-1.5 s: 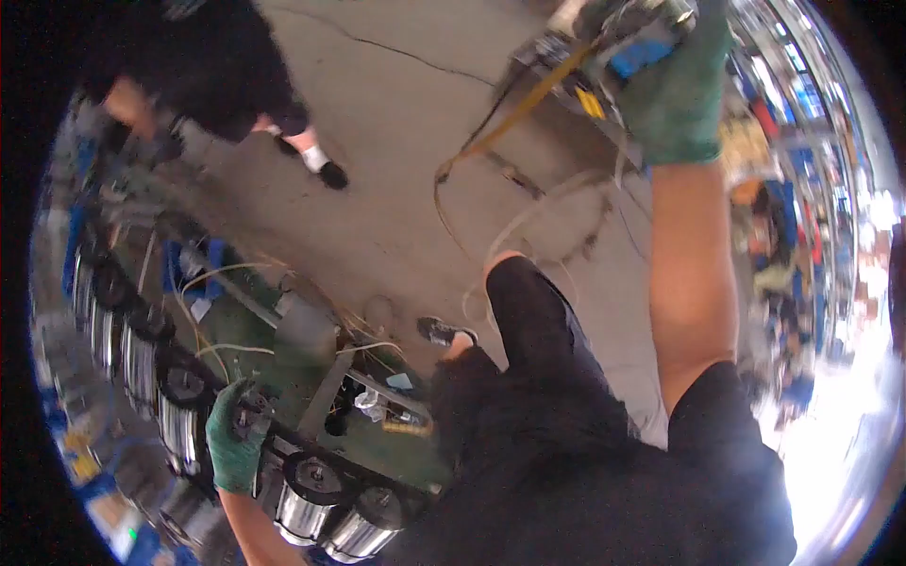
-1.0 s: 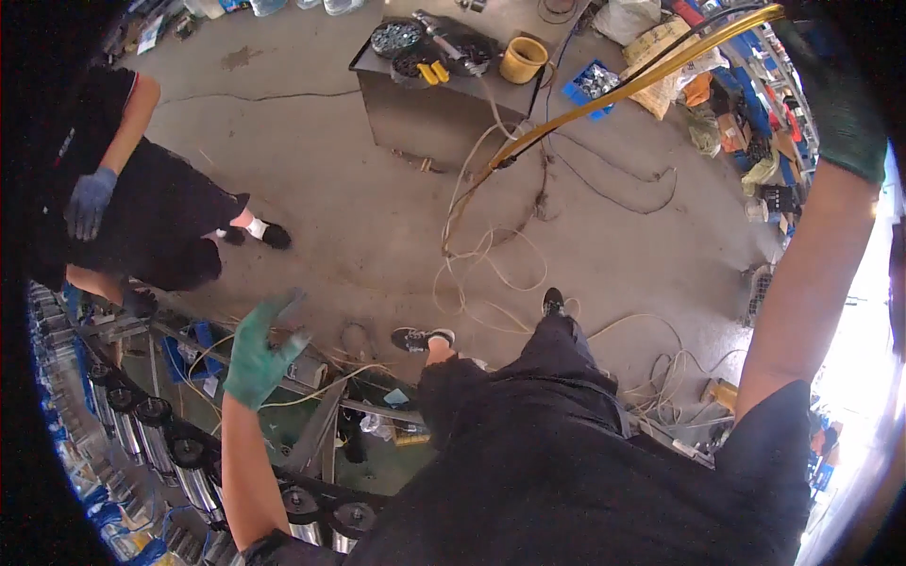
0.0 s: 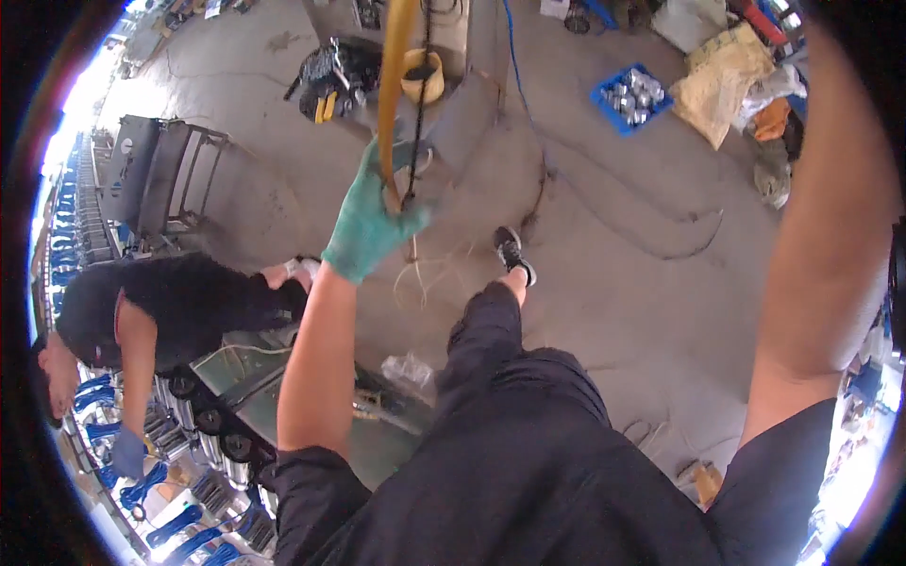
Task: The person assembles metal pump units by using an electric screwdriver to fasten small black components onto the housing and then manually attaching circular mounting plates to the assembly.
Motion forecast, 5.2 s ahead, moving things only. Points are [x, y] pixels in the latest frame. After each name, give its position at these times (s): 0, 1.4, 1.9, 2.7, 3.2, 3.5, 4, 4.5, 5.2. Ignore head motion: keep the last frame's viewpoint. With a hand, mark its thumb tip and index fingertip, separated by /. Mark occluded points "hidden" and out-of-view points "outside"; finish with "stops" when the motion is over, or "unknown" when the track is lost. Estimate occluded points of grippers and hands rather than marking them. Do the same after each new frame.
left hand: [432, 213]/[399, 130] outside outside [475, 11]/outside [488, 211]/[478, 212] [493, 241]/[486, 243] [513, 243]/[497, 231] [534, 387]/[525, 394] [595, 381]/[592, 380]

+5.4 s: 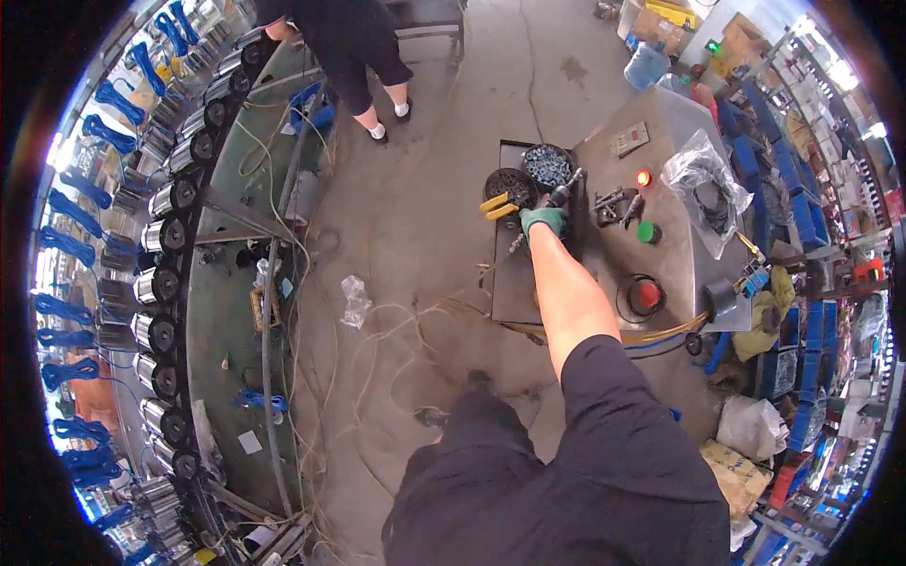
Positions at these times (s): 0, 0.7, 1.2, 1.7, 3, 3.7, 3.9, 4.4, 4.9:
pistol-grip power screwdriver: [553, 200] [489, 243] [477, 273] [502, 266] [517, 286] [524, 284] [523, 287] [521, 276] [515, 272]
short metal socket bit: [578, 175] [499, 180] [504, 135] [534, 158] [555, 165] stops
long thin screwdriver bit: hidden hidden hidden hidden hidden [535, 235] [529, 246] [518, 226] [513, 219]
left hand: [383, 516]/[383, 512] [353, 287]/[355, 263] [507, 144]/[499, 141] [524, 169]/[524, 156] [541, 248]/[543, 233] [544, 236]/[541, 230] [548, 228]/[545, 230] [527, 188]/[534, 198] [527, 189]/[531, 200]
right hand: [519, 210]/[561, 213] [468, 263]/[480, 254] [448, 299]/[462, 278] [475, 287]/[480, 285] [483, 306]/[497, 300] [486, 301]/[501, 289] [486, 300]/[501, 293] [489, 300]/[504, 286] [486, 296]/[496, 282]

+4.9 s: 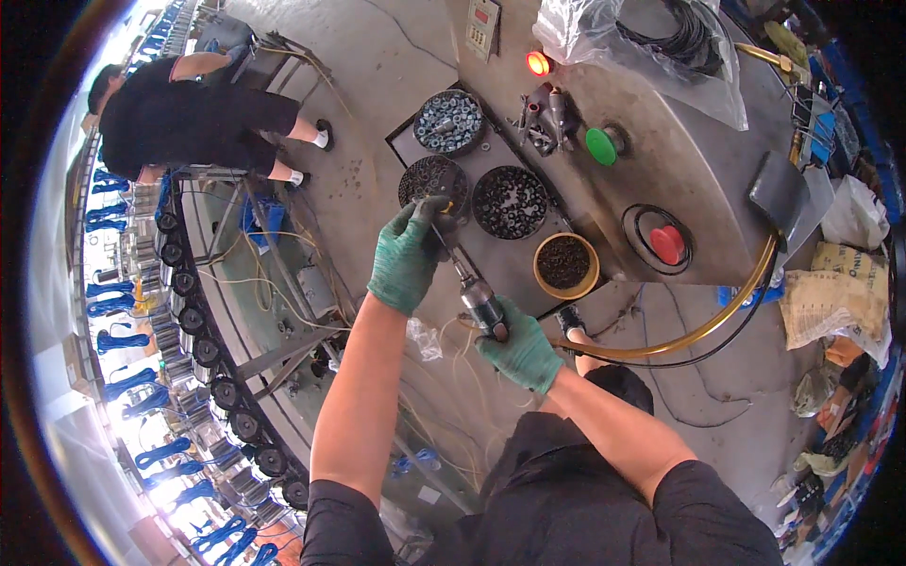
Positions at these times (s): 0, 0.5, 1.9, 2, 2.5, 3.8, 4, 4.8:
pistol-grip power screwdriver: [483, 307] [483, 302] [497, 317] [496, 312] [519, 305] outside outside outside
long thin screwdriver bit: [443, 241] [457, 247] [462, 245] [462, 242] [500, 224] outside outside outside
handful of small black screws: hidden hidden [519, 221] [515, 203] [453, 205] outside outside outside
left hand: [425, 204]/[445, 202] [441, 208]/[467, 208] [522, 232]/[520, 221] [524, 201]/[517, 200] [429, 179]/[436, 189] outside outside outside
right hand: [481, 338]/[485, 308] [481, 336]/[481, 308] [492, 342]/[495, 305] [487, 341]/[489, 307] [501, 335]/[503, 311] outside outside outside

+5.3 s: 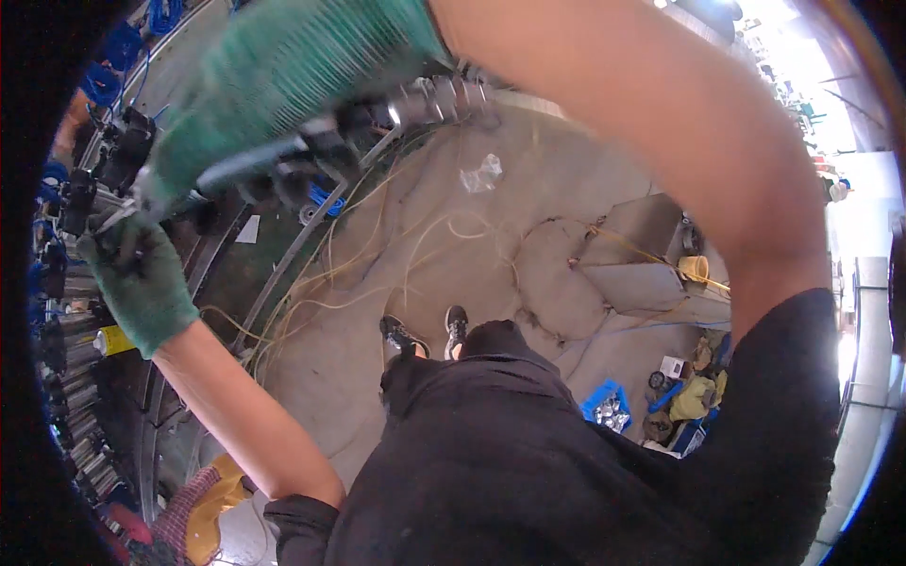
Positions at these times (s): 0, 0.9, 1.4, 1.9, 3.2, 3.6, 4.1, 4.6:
pistol-grip power screwdriver: [262, 163] [369, 226] [342, 210] [339, 206] [330, 200] [366, 210] [478, 231] [520, 253]
long thin screwdriver bit: [118, 216] [331, 199] [311, 184] [310, 180] [304, 176] [320, 174] [413, 196] [455, 221]
handful of small black screws: [132, 252] [325, 224] hidden hidden hidden [305, 199] [369, 226] [412, 238]
left hand: [104, 228]/[113, 224] [308, 182]/[316, 194] [298, 169]/[300, 181] [299, 166]/[300, 177] [289, 162]/[294, 175] [297, 162]/[315, 175] [358, 186]/[377, 197] [394, 201]/[406, 197]
right hand: [234, 207]/[204, 196] [375, 224]/[360, 210] [345, 211]/[339, 198] [342, 209]/[338, 195] [325, 214]/[329, 184] [370, 230]/[362, 191] [492, 259]/[467, 211] [538, 279]/[507, 229]

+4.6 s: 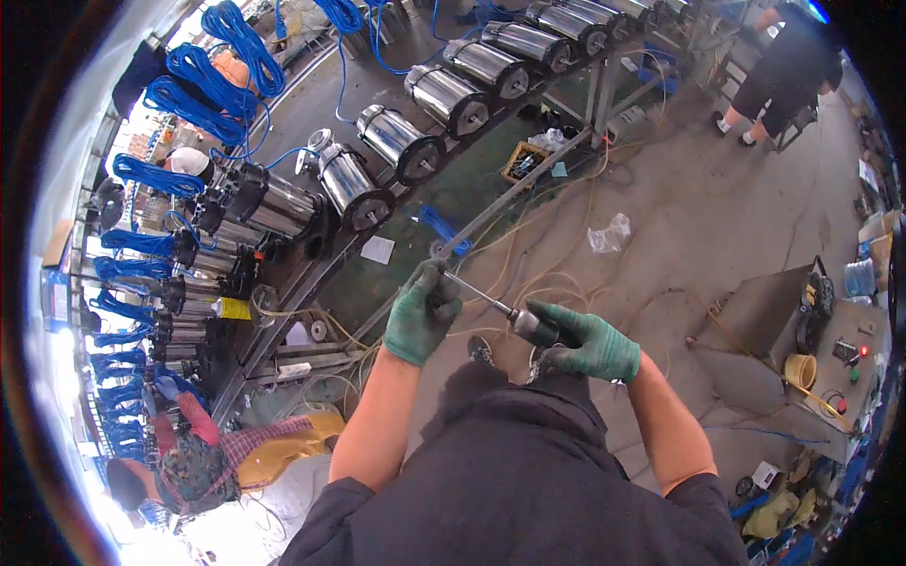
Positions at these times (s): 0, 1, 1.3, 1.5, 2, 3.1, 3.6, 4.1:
pistol-grip power screwdriver: [538, 330] [531, 305] [508, 272] [487, 238] [462, 211] [458, 200] [463, 203] [524, 203]
long thin screwdriver bit: [474, 290] [484, 262] [467, 232] [454, 204] [438, 186] [436, 178] [440, 179] [490, 167]
handful of small black screws: [440, 299] [465, 275] [450, 245] [443, 226] hidden hidden hidden [442, 202]
left hand: [427, 266]/[440, 262] [446, 239]/[457, 232] [440, 211]/[454, 210] [446, 192]/[454, 197] [431, 178]/[431, 187] [427, 174]/[428, 184] [430, 172]/[432, 183] [449, 186]/[463, 185]
right hand: [548, 360]/[533, 304] [539, 330]/[530, 285] [515, 288]/[509, 257] [490, 254]/[489, 224] [458, 220]/[463, 200] [451, 211]/[458, 190] [452, 220]/[459, 189] [519, 225]/[523, 189]

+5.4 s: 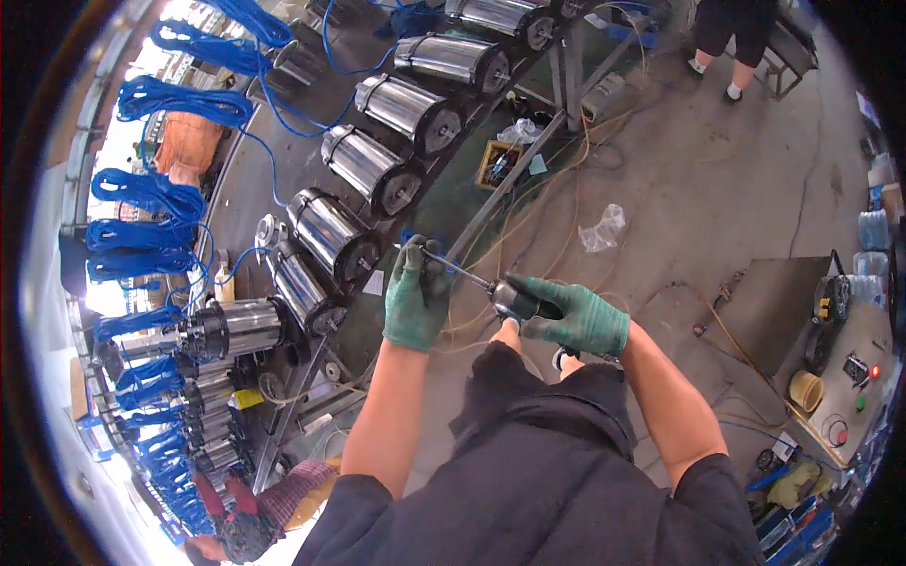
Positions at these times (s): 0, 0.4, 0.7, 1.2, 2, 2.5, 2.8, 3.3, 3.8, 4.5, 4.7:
pistol-grip power screwdriver: [518, 300] [504, 275] [481, 260] [454, 249] [446, 249] [449, 252] [482, 255] [569, 273] [593, 294] [550, 240] [529, 225]
long thin screwdriver bit: [456, 267] [447, 245] [434, 230] [421, 224] [414, 222] [418, 227] [437, 220] [510, 224] [523, 248] [494, 198] [479, 187]
handful of small black screws: [432, 284] [427, 262] [421, 252] hidden hidden hidden [422, 239] [461, 256] [482, 267] [467, 214] [457, 201]
left hand: [413, 250]/[421, 242] [414, 231]/[422, 225] [411, 219]/[423, 219] [408, 213]/[410, 220] [404, 211]/[407, 219] [405, 210]/[408, 220] [421, 211]/[435, 218] [461, 227]/[478, 224] [470, 225]/[484, 212] [458, 183]/[468, 174] [448, 171]/[459, 165]
right hand: [530, 329]/[513, 277] [509, 298]/[495, 255] [484, 282]/[479, 247] [447, 262]/[450, 238] [440, 266]/[443, 235] [441, 272]/[443, 231] [481, 284]/[477, 231] [569, 307]/[561, 246] [597, 330]/[583, 268] [557, 264]/[546, 218] [537, 247]/[530, 209]

